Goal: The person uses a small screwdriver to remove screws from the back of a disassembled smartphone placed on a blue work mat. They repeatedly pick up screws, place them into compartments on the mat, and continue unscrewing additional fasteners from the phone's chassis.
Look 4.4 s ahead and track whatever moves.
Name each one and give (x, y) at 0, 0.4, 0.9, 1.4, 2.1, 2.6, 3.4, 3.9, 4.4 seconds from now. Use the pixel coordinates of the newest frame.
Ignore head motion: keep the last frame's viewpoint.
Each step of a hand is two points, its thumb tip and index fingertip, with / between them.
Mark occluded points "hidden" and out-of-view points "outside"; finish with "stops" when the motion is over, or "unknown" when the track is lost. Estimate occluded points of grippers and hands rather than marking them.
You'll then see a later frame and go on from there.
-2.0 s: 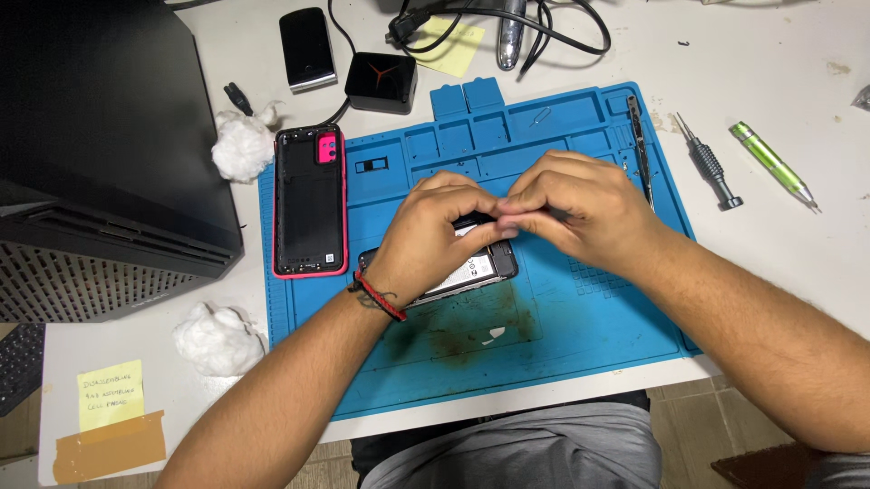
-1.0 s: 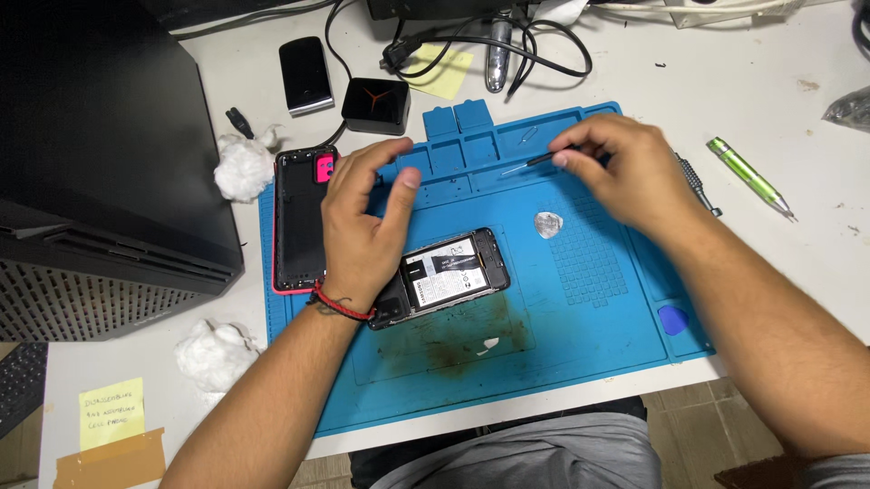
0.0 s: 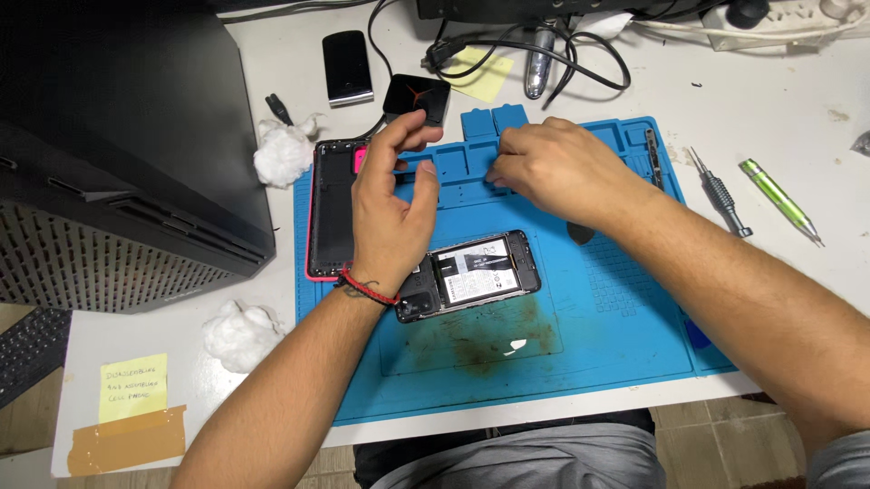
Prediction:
left hand: (423, 165)/(424, 117) (424, 169)/(429, 122) (429, 172)/(440, 128) (430, 174)/(442, 133) (441, 181)/(455, 141) (452, 189)/(472, 159) (521, 229)/(527, 225) (522, 244)/(522, 238) (526, 234)/(528, 236)
right hand: (503, 176)/(504, 175) (503, 184)/(508, 188) (509, 183)/(509, 179) (496, 175)/(495, 180) (487, 182)/(493, 180) (543, 208)/(547, 205) (538, 228)/(539, 223) (530, 229)/(528, 231) (533, 229)/(535, 231)

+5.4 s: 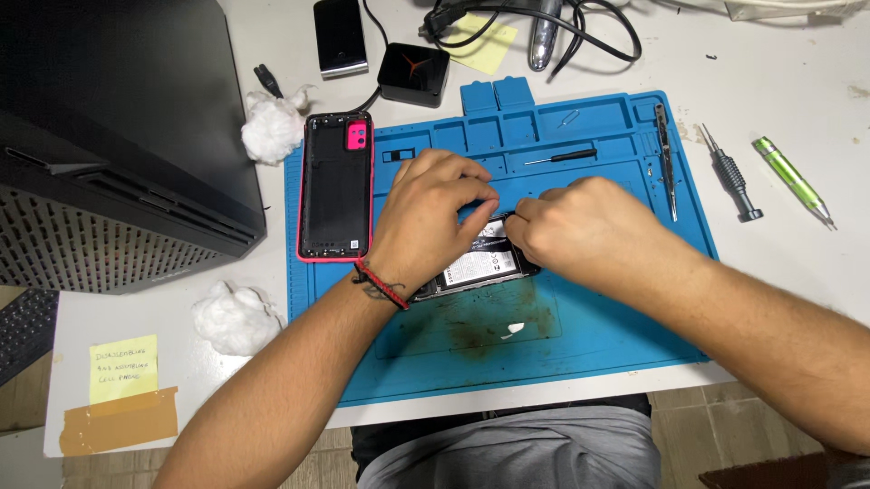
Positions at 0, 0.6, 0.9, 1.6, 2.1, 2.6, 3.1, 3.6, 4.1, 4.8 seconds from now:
left hand: (488, 205)/(489, 200) (492, 209)/(492, 204) (495, 212)/(493, 207) (503, 234)/(502, 228) (502, 230)/(500, 225) (499, 230)/(499, 224) (506, 227)/(505, 220) (519, 214)/(523, 202) (515, 202)/(524, 201) (514, 217)/(519, 215)
right hand: (530, 229)/(536, 234) (554, 247)/(546, 253) (543, 241)/(539, 244) (542, 233)/(540, 226) (552, 226)/(548, 223) (554, 229)/(537, 233) (553, 209)/(550, 203) (538, 199)/(536, 200) (533, 197)/(530, 198) (528, 214)/(541, 219)

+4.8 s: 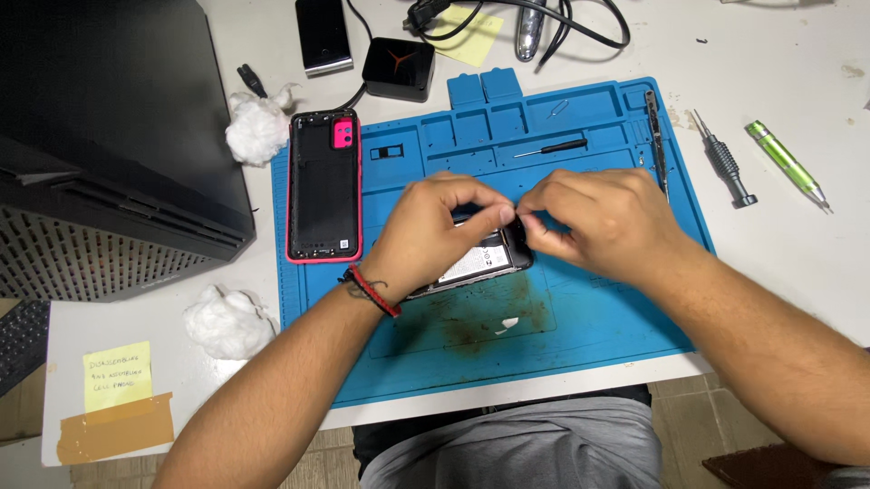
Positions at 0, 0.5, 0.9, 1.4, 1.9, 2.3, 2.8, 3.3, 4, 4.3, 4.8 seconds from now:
small black screwdriver: (555, 148) (555, 148) (555, 148) (555, 148) (555, 148) (555, 148) (547, 146) (527, 179) (514, 199) stops
left hand: (504, 211)/(509, 209) (471, 198)/(472, 194) (473, 200)/(474, 196) (479, 206)/(480, 201) (488, 222)/(491, 216) (489, 225)/(489, 222) (476, 205)/(484, 199) (500, 206)/(498, 184) (508, 222)/(510, 216) stops
right hand: (518, 207)/(531, 212) (524, 218)/(525, 221) (538, 240)/(529, 244) (537, 242)/(533, 244) (529, 241)/(526, 243) (534, 236)/(528, 225) (571, 154)/(570, 142) (540, 182)/(538, 174) (520, 201)/(521, 183) stops

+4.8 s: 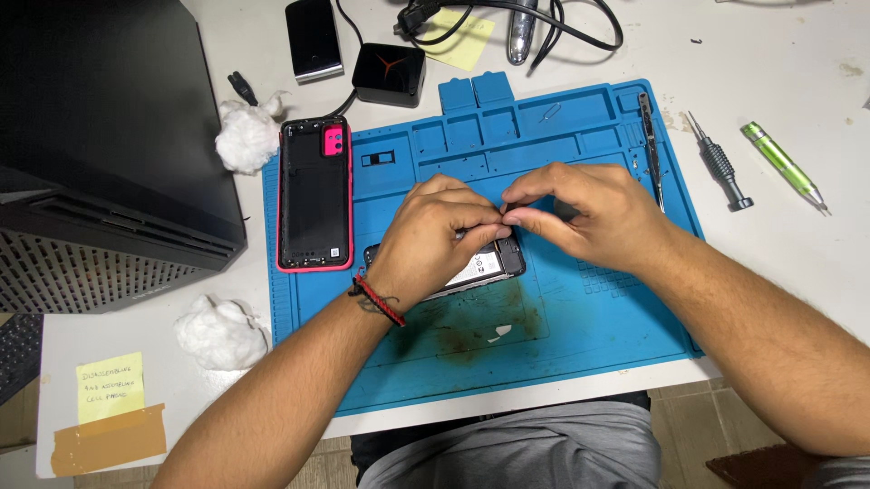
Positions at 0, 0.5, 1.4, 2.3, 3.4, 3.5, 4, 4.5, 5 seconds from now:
small black screwdriver: (504, 208) (505, 210) (503, 210) hidden (377, 133) (375, 134) (393, 144) (423, 162) (426, 167)
left hand: (503, 232)/(504, 228) (499, 230)/(503, 232) (508, 228)/(510, 221) (510, 231)/(509, 225) (377, 145)/(400, 165) (374, 146)/(396, 168) (395, 152)/(408, 177) (460, 195)/(439, 181) (498, 210)/(450, 188)
right hand: (512, 210)/(509, 191) (509, 212)/(515, 208) (506, 208)/(510, 209) (501, 213)/(514, 211) (505, 166)/(505, 163) (495, 157)/(493, 158) (494, 149)/(490, 158) (507, 177)/(517, 179) (509, 194)/(505, 197)

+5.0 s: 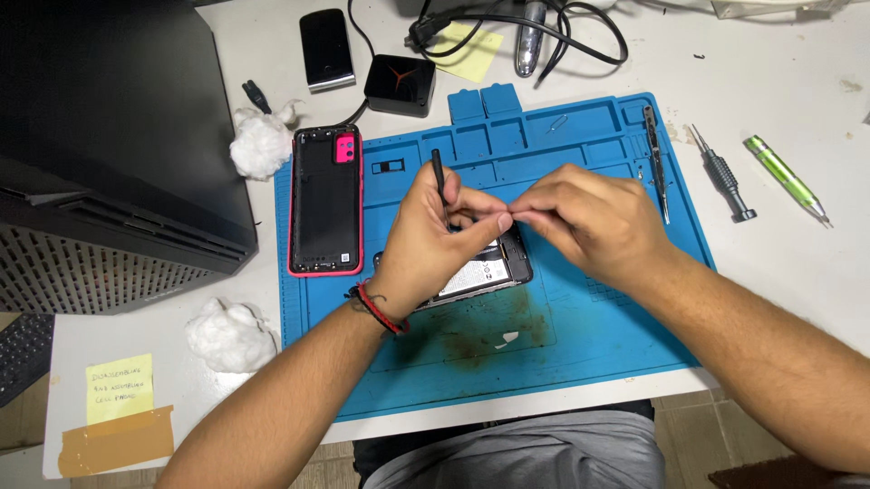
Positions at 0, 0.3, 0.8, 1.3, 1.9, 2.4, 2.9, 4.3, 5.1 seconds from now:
small black screwdriver: (439, 177) (454, 196) (453, 194) (434, 178) (444, 179) (453, 176) (457, 176) (468, 189) (526, 221)
left hand: (508, 220)/(461, 198) (507, 224)/(471, 220) (509, 218)/(473, 219) (507, 213)/(458, 201) (511, 218)/(465, 205) (478, 208)/(461, 203) (475, 206)/(461, 204) (471, 207)/(471, 217) (523, 228)/(531, 222)
right hand: (519, 204)/(515, 207) (522, 207)/(523, 208) (528, 203)/(527, 205) (521, 201)/(513, 207) (526, 211)/(523, 212) (536, 246)/(543, 250) (540, 255)/(542, 254) (537, 252)/(544, 256) (556, 227)/(554, 196)

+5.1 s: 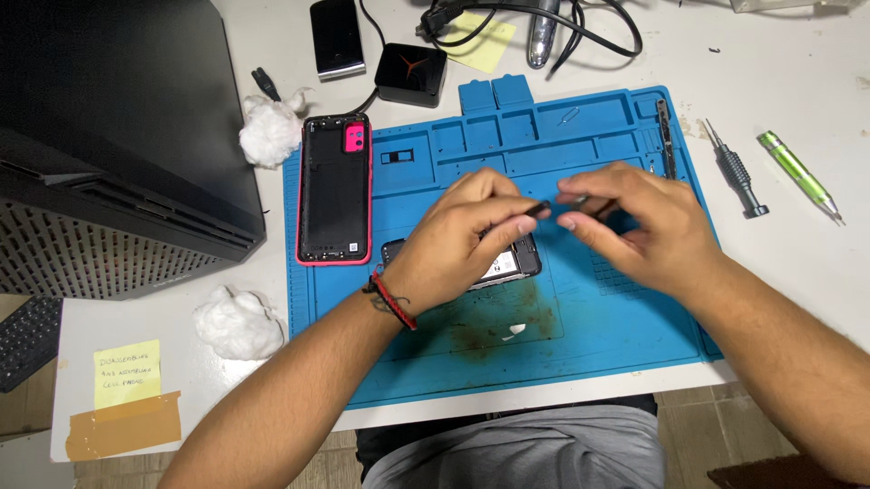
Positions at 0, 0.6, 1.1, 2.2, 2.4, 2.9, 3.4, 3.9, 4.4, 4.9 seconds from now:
small black screwdriver: (531, 212) (542, 214) (540, 217) hidden hidden hidden hidden hidden (409, 130) (395, 127)
left hand: (529, 218)/(537, 213) (544, 236)/(545, 222) (543, 239)/(544, 225) (540, 238)/(536, 225) (534, 236)/(534, 228) (541, 238)/(535, 231) (540, 245)/(540, 236) (540, 240)/(530, 240) (415, 139)/(431, 141) (397, 140)/(414, 146)
right hand: (562, 218)/(561, 187) (552, 213)/(549, 209) (552, 211)/(547, 210) (534, 222)/(550, 222) (535, 225)/(544, 221) (537, 224)/(549, 224) (537, 226)/(553, 228) (531, 225)/(552, 231) (564, 181)/(559, 173) (493, 158)/(494, 164)

